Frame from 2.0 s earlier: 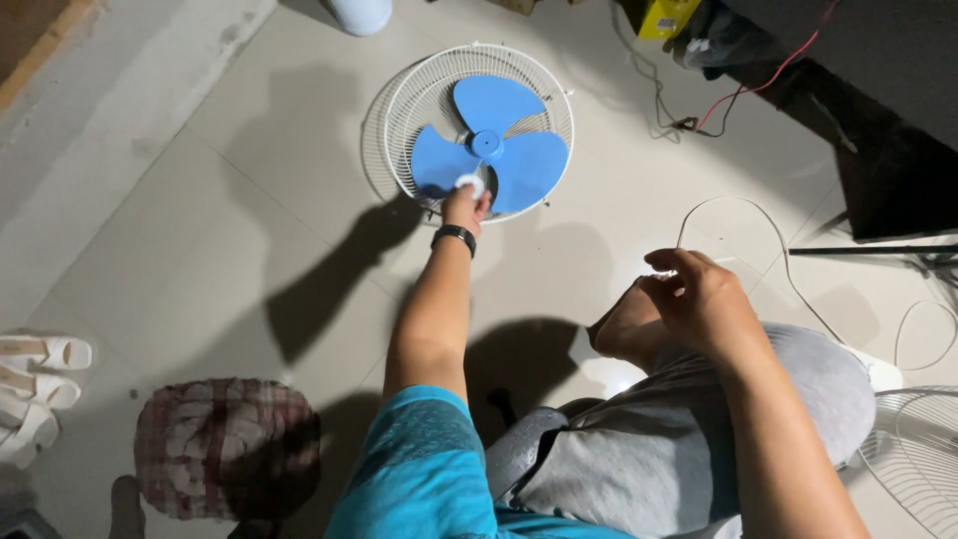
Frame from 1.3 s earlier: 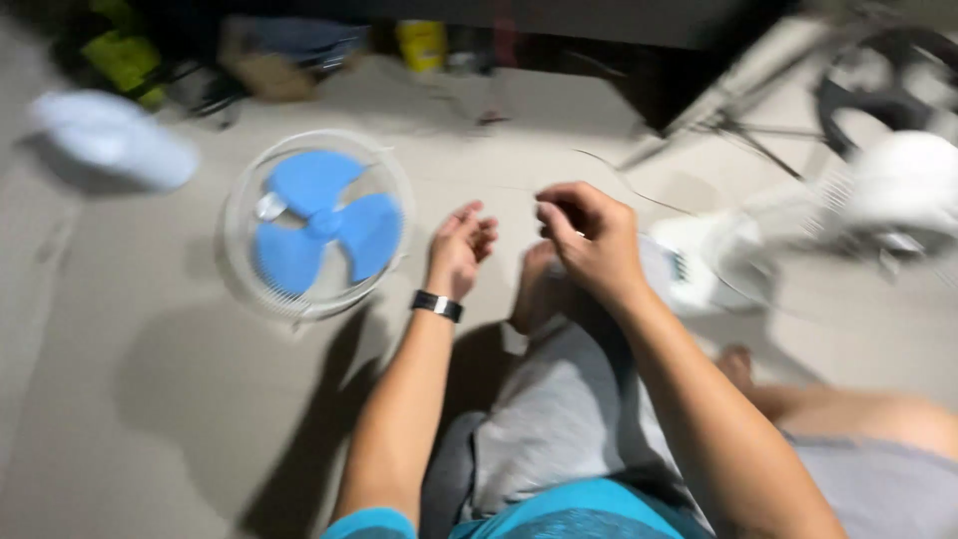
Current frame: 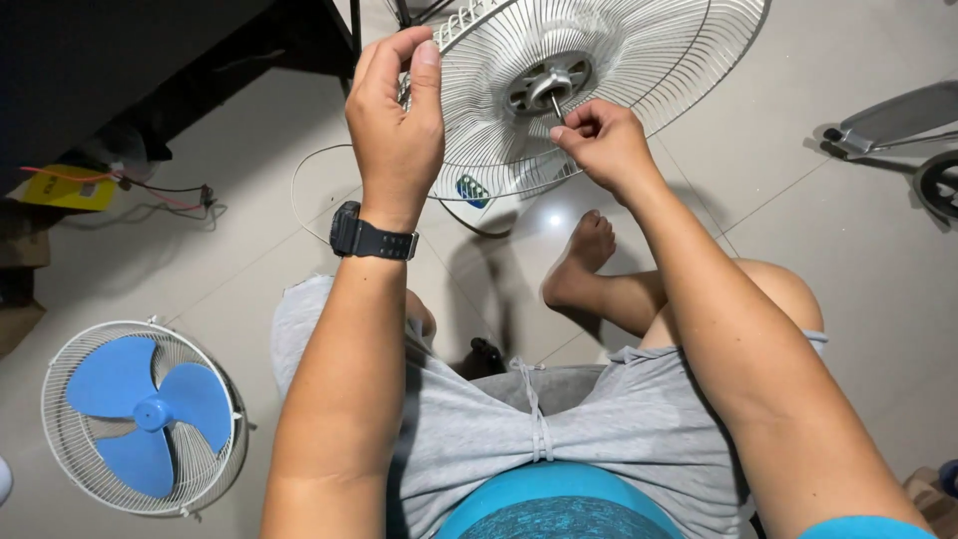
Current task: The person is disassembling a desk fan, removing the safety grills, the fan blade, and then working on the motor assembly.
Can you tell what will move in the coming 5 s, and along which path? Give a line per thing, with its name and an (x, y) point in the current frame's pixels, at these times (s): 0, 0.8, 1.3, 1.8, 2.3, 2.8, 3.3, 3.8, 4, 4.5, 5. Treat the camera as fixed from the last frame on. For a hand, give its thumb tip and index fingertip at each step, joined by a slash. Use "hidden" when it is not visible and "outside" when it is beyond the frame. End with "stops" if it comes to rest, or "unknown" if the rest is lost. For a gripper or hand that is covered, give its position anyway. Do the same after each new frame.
white wire rear fan grill: (572, 75) (560, 91) (556, 90) (552, 81) (559, 82) (563, 89) (578, 89) (574, 94) stops
left hand: (429, 53)/(433, 39) (409, 48)/(417, 32) (411, 48)/(417, 33) (419, 51)/(424, 38) (418, 52)/(424, 37) (425, 62)/(428, 45) (441, 68)/(429, 42) (429, 66)/(422, 43) (433, 69)/(424, 47) (424, 70)/(409, 42) (412, 69)/(405, 47)
right hand: (559, 134)/(566, 136) (560, 123)/(548, 140) (558, 124)/(544, 142) (554, 98)/(549, 122) (558, 130)/(557, 121) (560, 273)/(557, 267) (565, 392)/(607, 389) (609, 133)/(602, 76) (617, 108)/(618, 102) (614, 112)/(615, 66) (635, 96)/(631, 80)

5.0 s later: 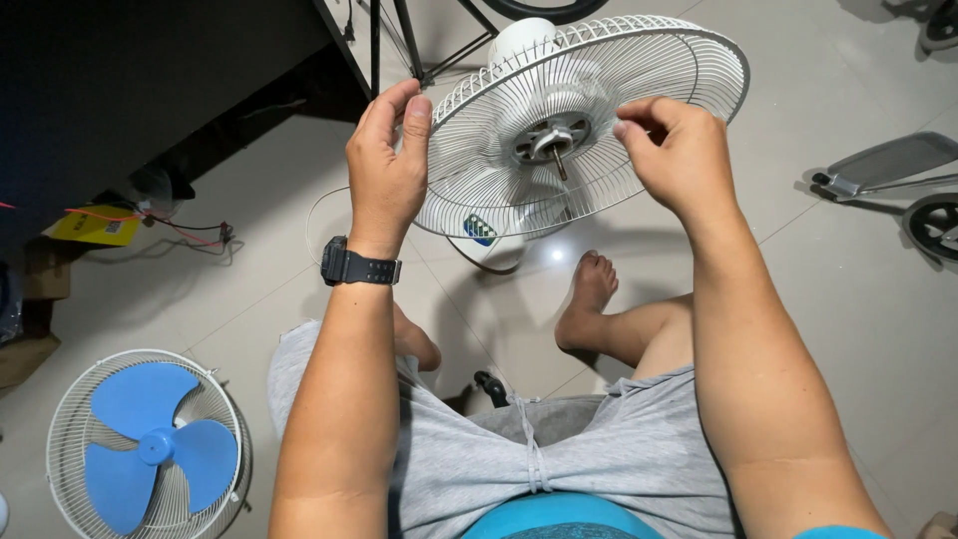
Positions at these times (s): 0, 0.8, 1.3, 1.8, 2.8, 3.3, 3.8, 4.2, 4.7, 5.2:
white wire rear fan grill: (566, 126) (569, 121) (555, 127) (548, 128) (554, 128) (551, 134) (547, 130) (542, 133) (543, 134) (554, 134)
white plastic grill lock nut: (552, 142) (552, 142) (535, 144) (533, 144) (531, 151) (536, 150) (533, 149) (532, 147) (536, 149) (535, 158)
white fan body with motor and base: (531, 120) (536, 114) (513, 122) stops
left hand: (425, 105)/(419, 86) (424, 101)/(424, 86) (460, 128)/(449, 102) (449, 132)/(442, 111) (461, 133)/(453, 114) (462, 135)/(452, 114) (455, 130)/(448, 112) (455, 132)/(447, 114) stops
right hand: (627, 129)/(623, 115) (668, 98)/(658, 95) (547, 125)/(527, 153) (537, 124)/(549, 140) (500, 165)/(512, 172) (560, 158)/(576, 134) (554, 132)/(541, 151) (548, 131)/(570, 141) (537, 150)/(558, 145) (500, 163)/(516, 173)

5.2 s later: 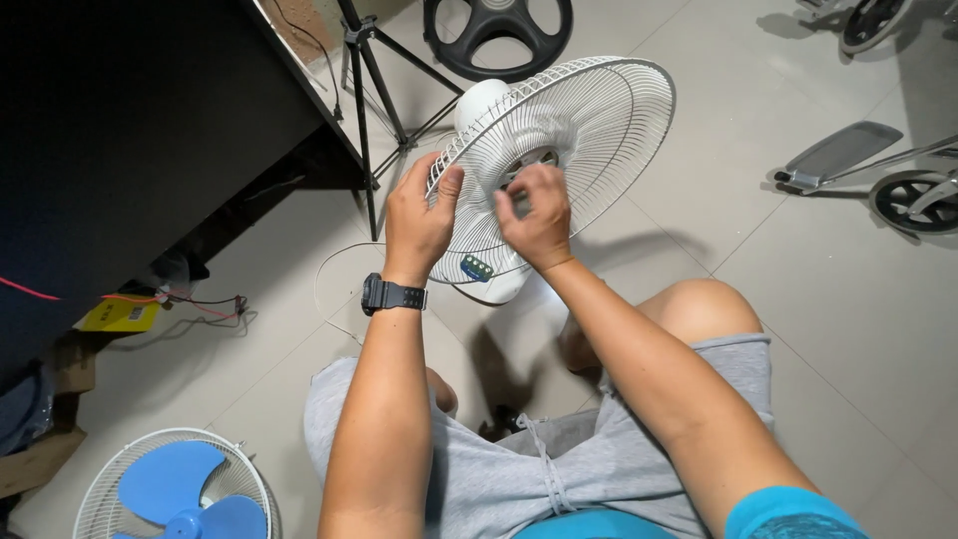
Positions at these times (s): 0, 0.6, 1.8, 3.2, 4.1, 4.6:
white wire rear fan grill: (539, 156) (535, 163) (531, 169) (93, 474) outside outside
white plastic grill lock nut: (525, 180) (522, 179) (558, 190) (124, 487) (162, 538) (169, 508)
left hand: (458, 167)/(450, 156) (454, 172)/(446, 160) (455, 174)/(441, 161) outside outside (181, 494)/(189, 472)
right hand: (495, 189)/(510, 196) (537, 163)/(535, 180) (565, 177)/(560, 171) (131, 415)/(110, 411) (182, 505)/(188, 495) (175, 491)/(169, 478)

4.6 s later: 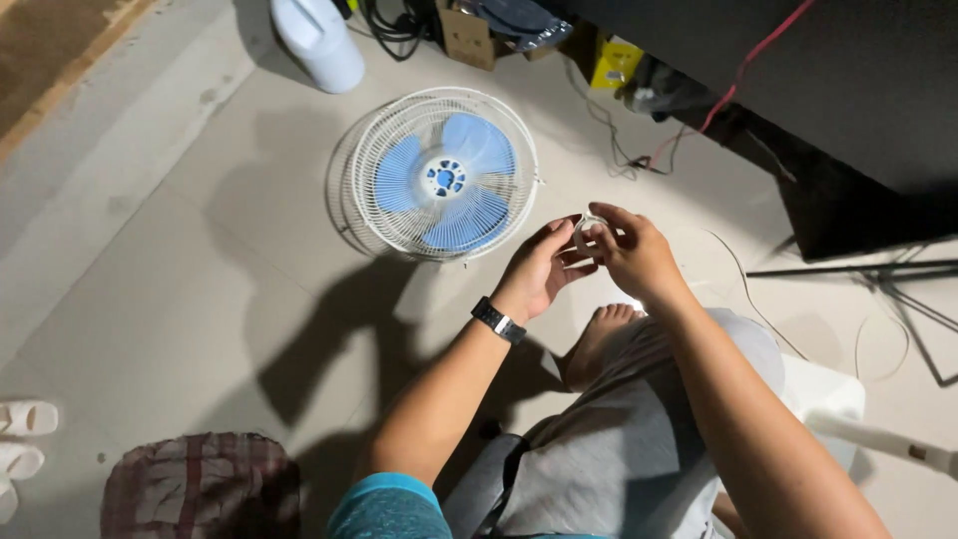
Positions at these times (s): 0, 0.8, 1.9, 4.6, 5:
white plastic grill lock nut: (590, 235) (560, 228) (465, 188) stops
left hand: (569, 220)/(583, 217) (563, 219)/(566, 213) (565, 264)/(564, 245) (645, 465)/(630, 454) (909, 458)/(897, 451)
right hand: (592, 227)/(590, 210) (584, 234)/(584, 206) (625, 265)/(621, 250) (916, 449)/(906, 439) (913, 457)/(923, 465)

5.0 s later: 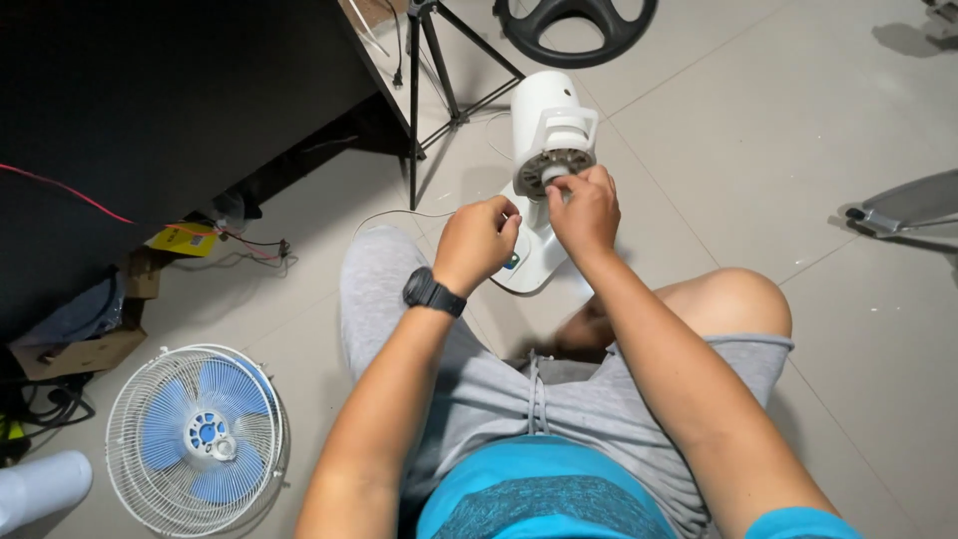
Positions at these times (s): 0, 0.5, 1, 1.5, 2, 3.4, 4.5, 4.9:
left hand: (512, 223)/(512, 223) (517, 203)/(520, 205) (549, 185)/(554, 185) (553, 175)/(564, 178) (552, 184)/(551, 186) (544, 186)/(547, 186) (551, 186)/(544, 194) (548, 204)/(546, 208)
right hand: (549, 192)/(557, 187) (570, 192)/(569, 193) (578, 193)/(575, 196) (589, 196)/(583, 195) (581, 193)/(577, 193) (556, 186)/(556, 188) (569, 197)/(570, 191) (569, 192)/(567, 188)

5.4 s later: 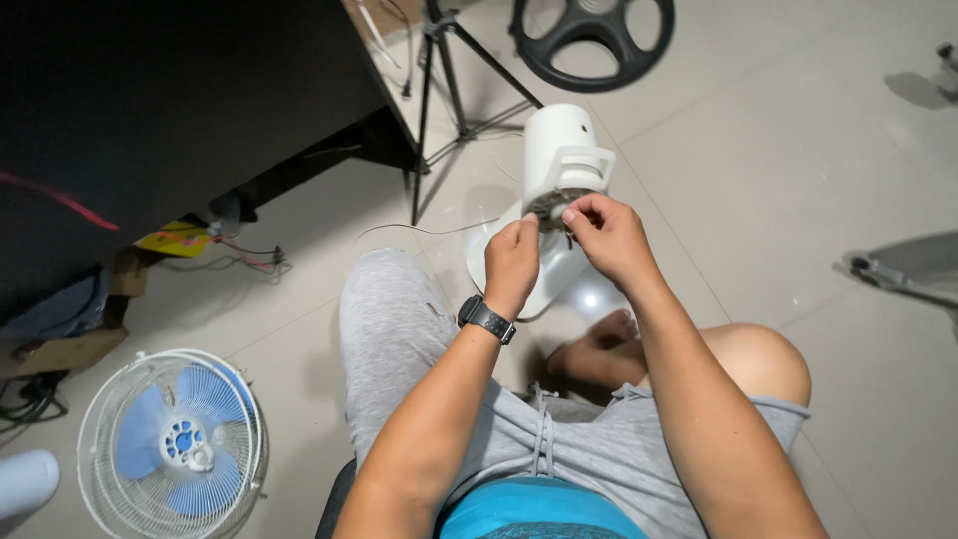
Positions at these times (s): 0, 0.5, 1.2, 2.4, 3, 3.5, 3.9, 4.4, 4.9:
black tray of tools: hidden hidden hidden outside outside outside outside outside (459, 171)
left hand: (529, 219)/(535, 253) (489, 234)/(486, 215) (415, 220)/(425, 210) outside outside outside outside outside (387, 201)/(367, 149)
right hand: (571, 216)/(568, 219) (496, 216)/(497, 207) (422, 211)/(424, 213) outside outside outside outside outside (540, 227)/(564, 177)

